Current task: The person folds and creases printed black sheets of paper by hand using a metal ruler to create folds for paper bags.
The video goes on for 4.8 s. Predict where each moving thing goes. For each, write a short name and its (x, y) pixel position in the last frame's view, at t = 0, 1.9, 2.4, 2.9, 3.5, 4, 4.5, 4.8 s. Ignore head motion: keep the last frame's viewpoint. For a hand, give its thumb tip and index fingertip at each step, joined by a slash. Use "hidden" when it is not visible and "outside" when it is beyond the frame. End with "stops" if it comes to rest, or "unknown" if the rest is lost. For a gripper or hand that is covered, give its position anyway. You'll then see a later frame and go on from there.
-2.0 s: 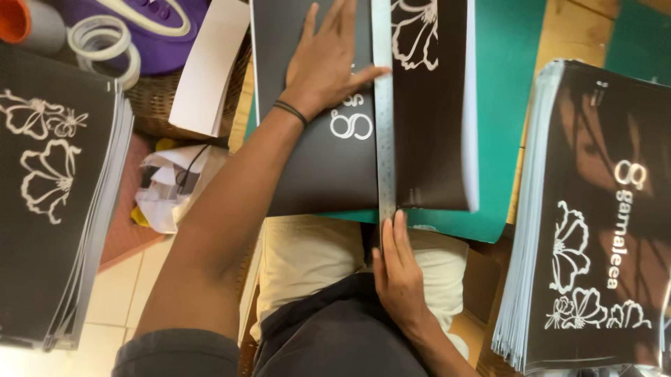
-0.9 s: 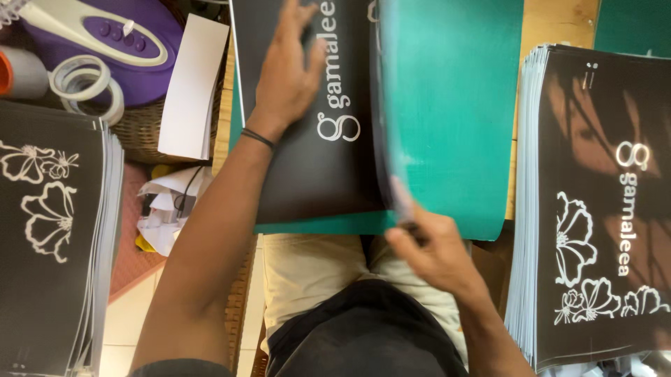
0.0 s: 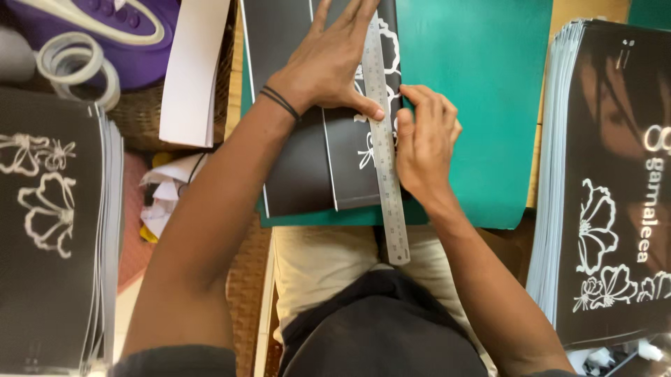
metal ruler: (377, 110) (357, 69) (358, 62) (369, 92) (378, 108) (373, 106) (415, 106) (448, 106)
black printed paper sheet: (325, 89) (305, 59) (308, 56) (317, 80) (330, 95) (327, 91) (333, 77) (325, 82)
left hand: (378, 127)/outside (364, 122)/outside (365, 124)/outside (371, 119)/outside (371, 110)/(355, 56) (369, 104)/(353, 55) (409, 112)/(400, 5) (382, 218)/(414, 147)

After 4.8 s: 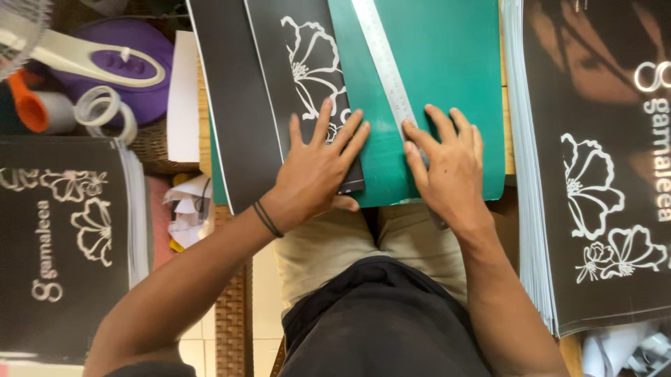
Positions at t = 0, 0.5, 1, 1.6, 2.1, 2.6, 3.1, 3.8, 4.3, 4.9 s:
metal ruler: (390, 79) (398, 78) (335, 89) (322, 93) (317, 81) (321, 85) (316, 78) (327, 84) (381, 57) (387, 59)
black printed paper sheet: (275, 79) (283, 65) (283, 75) (271, 79) (269, 74) (273, 79) (272, 68) (271, 71) (264, 47) (272, 44)
left hand: (357, 199)/(367, 122) (362, 180)/(355, 100) (335, 116)/(290, 52) (331, 110)/(307, 46) (323, 98)/(302, 46) (326, 93)/(303, 43) (323, 91)/(306, 37) (334, 98)/(308, 36) (335, 185)/(350, 103) (330, 133)/(310, 49)
right hand: (408, 147)/(406, 122) (408, 204)/(424, 159) (338, 225)/(342, 178) (328, 216)/(341, 167) (344, 86)/(351, 64) (332, 104)/(342, 76) (339, 89)/(347, 67) (341, 126)/(344, 103) (398, 153)/(402, 123) (391, 124)/(406, 86)

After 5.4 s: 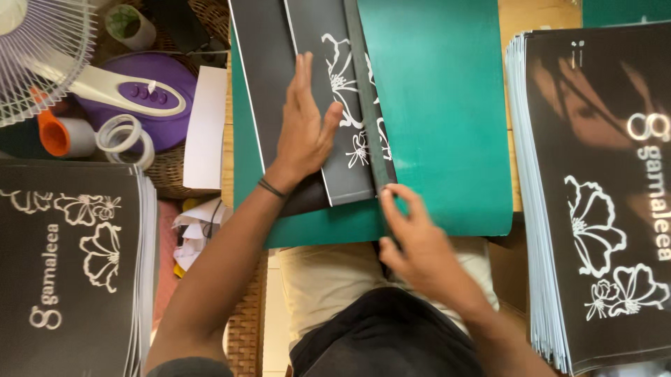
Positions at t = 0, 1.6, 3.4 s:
metal ruler: (368, 110) (338, 71) hidden
black printed paper sheet: (312, 94) (292, 74) (455, 86)
left hand: (356, 121)/(310, 62) (364, 160)/(334, 60) outside

